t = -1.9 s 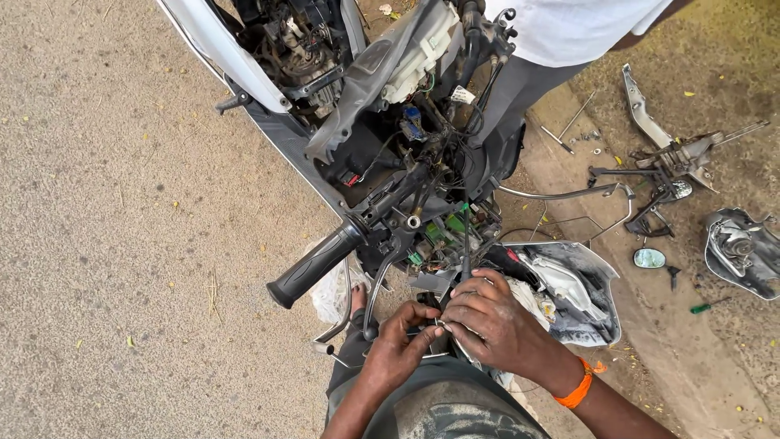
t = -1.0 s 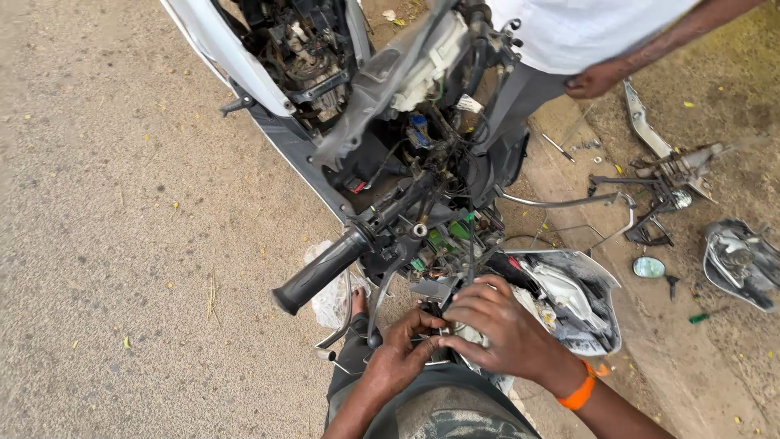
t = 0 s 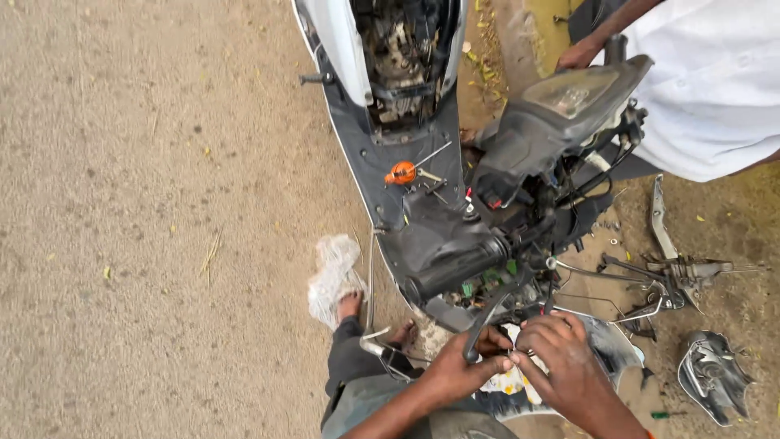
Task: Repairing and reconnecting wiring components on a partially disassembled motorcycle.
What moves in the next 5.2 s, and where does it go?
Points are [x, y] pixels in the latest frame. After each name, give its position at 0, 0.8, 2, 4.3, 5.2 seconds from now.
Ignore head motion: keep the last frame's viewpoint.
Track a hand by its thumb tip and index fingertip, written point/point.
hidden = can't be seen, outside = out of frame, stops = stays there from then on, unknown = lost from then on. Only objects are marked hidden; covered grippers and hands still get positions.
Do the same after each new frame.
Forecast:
green-handled screwdriver: [665, 415] [665, 415] [665, 415] [665, 415] [706, 423]
black lever bracket on a cable: [509, 341] [514, 333] [509, 311] hidden hidden
left hand: [511, 363]/[505, 347] [507, 359]/[498, 341] [492, 339]/[502, 311] unknown
right hand: [514, 358]/[520, 347] [515, 350]/[522, 341] [504, 328]/[516, 323] [567, 416]/[571, 415] [709, 425]/[721, 429]

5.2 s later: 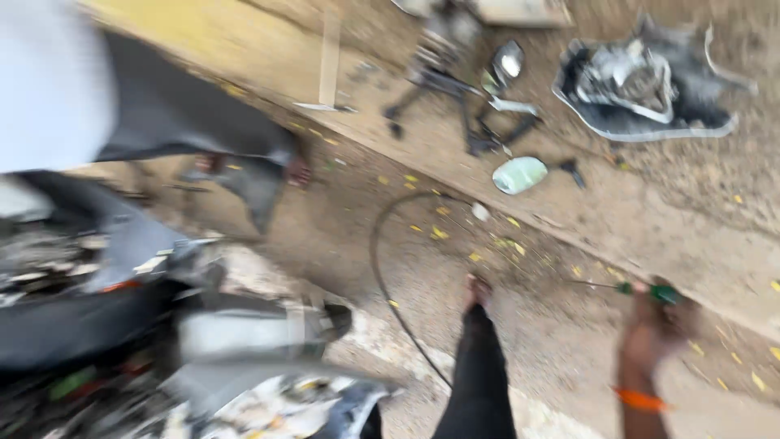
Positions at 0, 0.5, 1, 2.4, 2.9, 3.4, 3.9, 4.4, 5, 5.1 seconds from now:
green-handled screwdriver: [634, 289] [367, 369] outside outside outside outside outside outside outside outside
right hand: [641, 287]/[659, 283] [382, 429]/[371, 401] outside outside outside outside outside outside outside outside

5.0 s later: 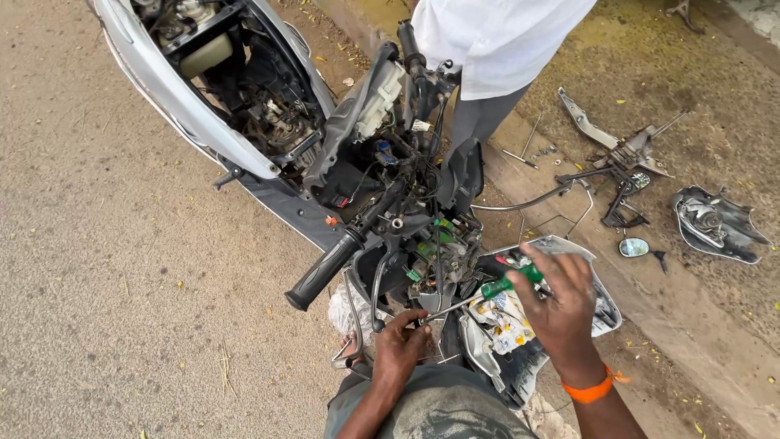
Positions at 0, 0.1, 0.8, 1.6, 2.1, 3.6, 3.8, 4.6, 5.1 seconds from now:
green-handled screwdriver: [490, 290] [491, 287] [493, 319] [481, 292] [480, 296] [439, 326] [453, 325] [448, 310] [441, 305]
black lever bracket on a cable: [418, 322] [417, 322] [404, 314] [397, 318] [392, 314] [387, 301] [386, 290] [381, 279] [381, 272]
left hand: [426, 329]/[425, 315] [425, 330]/[423, 315] [412, 324]/[392, 302] [411, 323]/[406, 308] [401, 319]/[397, 306] [373, 286]/[372, 283] [372, 285]/[383, 280] [371, 272]/[376, 265] [368, 257]/[372, 262]
right hand: [510, 276]/[522, 247] [516, 276]/[524, 246] [515, 313]/[518, 291] [505, 289]/[516, 250] [504, 290]/[510, 267] [456, 349]/[448, 328] [474, 349]/[461, 324] [470, 339]/[460, 316] [459, 334]/[454, 308]

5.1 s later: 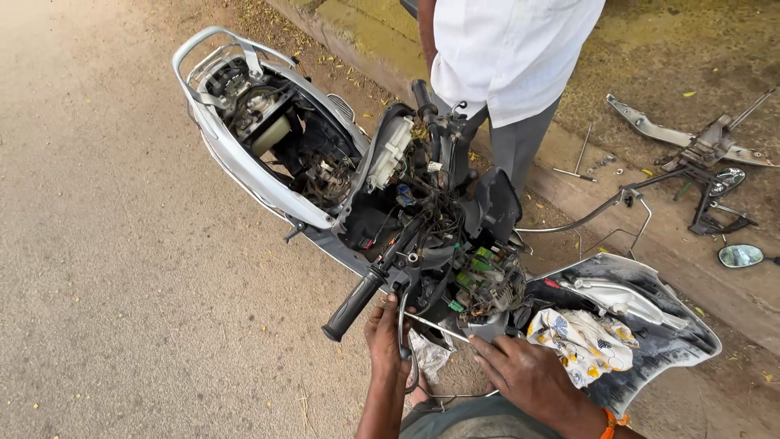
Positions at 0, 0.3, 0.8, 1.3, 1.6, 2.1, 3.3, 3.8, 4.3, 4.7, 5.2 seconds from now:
green-handled screwdriver: [461, 338] [466, 339] [462, 343] [481, 373] [442, 376] [318, 357] [363, 248] [367, 256] [360, 267] [360, 267] hidden
black lever bracket on a cable: [406, 310] [407, 308] [399, 320] [408, 335] [426, 374] [484, 328] hidden hidden [509, 382] [442, 337] [454, 328]
left hand: [391, 297]/[397, 301] [391, 298]/[399, 298] [380, 303]/[384, 306] [378, 334]/[401, 325] [411, 372]/[424, 367] [321, 363]/[323, 358] [393, 261]/[387, 265] [391, 269]/[392, 270] [361, 332]/[357, 335] [378, 360]/[383, 358] [433, 348]/[437, 340]
right hand: [483, 366]/[475, 339] [492, 364]/[470, 336] [463, 357]/[465, 338] [487, 386]/[485, 368] [458, 399]/[448, 381] [474, 330]/[484, 315] unknown

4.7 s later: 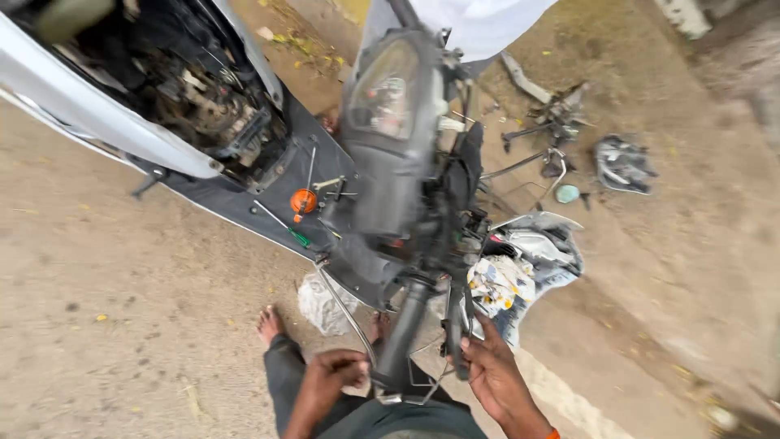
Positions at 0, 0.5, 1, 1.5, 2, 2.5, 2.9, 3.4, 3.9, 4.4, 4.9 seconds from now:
black lever bracket on a cable: [463, 341] [499, 339] [513, 346] [512, 338] [511, 336] [512, 335] [510, 337] [508, 337] [505, 337] [508, 340] [496, 338]
small metal screw: hidden [476, 361] [497, 357] [499, 356] [495, 353] [499, 355] [504, 352] [500, 351] [499, 349] [493, 354] [479, 351]
left hand: [362, 366]/[365, 360] [476, 365]/[475, 354] [498, 364]/[497, 353] [494, 365]/[494, 350] [490, 357]/[490, 342] [492, 355]/[495, 343] [500, 353]/[504, 345] [497, 353]/[500, 346] [500, 352]/[496, 344] [495, 359]/[485, 345] [481, 355]/[473, 344]
right hand: [469, 345]/[467, 319] [520, 348]/[503, 337] [535, 352]/[517, 343] [536, 347]/[518, 339] [533, 347]/[516, 337] [535, 343]/[515, 334] [533, 346]/[513, 337] [530, 348]/[511, 338] [526, 347]/[508, 337] [529, 351]/[510, 341] [516, 352]/[498, 337]

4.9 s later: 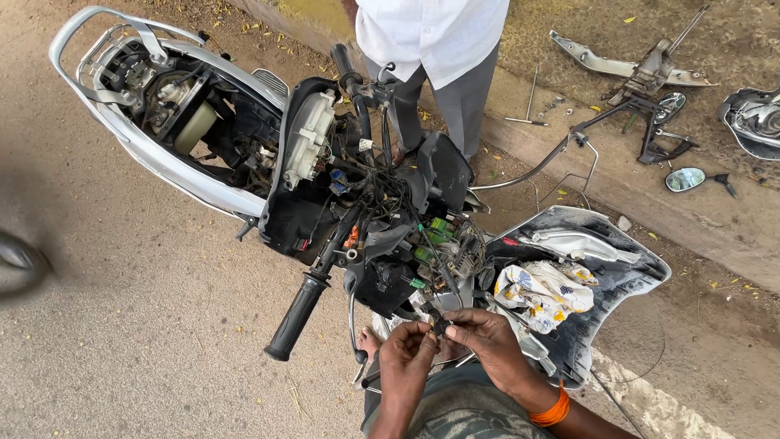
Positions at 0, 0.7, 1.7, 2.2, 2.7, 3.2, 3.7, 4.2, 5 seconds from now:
black lever bracket on a cable: [436, 321] [439, 324] [437, 316] [436, 319] [435, 317] [438, 312] [438, 315] [429, 310] [413, 336]
small metal screw: [433, 335] [429, 342] [423, 328] [425, 328] [423, 328] [429, 323] [429, 321] [423, 323] [409, 351]
left hand: [432, 338]/[429, 329] [429, 348]/[407, 334] [426, 338]/[407, 319] [424, 337]/[421, 325] [422, 329]/[423, 326] [426, 328]/[429, 320] [433, 334]/[429, 319] [421, 330]/[425, 321] [400, 360]/[401, 351]
right hand: [454, 332]/[444, 320] [456, 330]/[445, 319] [431, 333]/[427, 320] [431, 333]/[431, 323] [429, 332]/[431, 323] [435, 333]/[439, 326] [431, 327]/[438, 320] [426, 331]/[426, 320] [417, 349]/[412, 323]

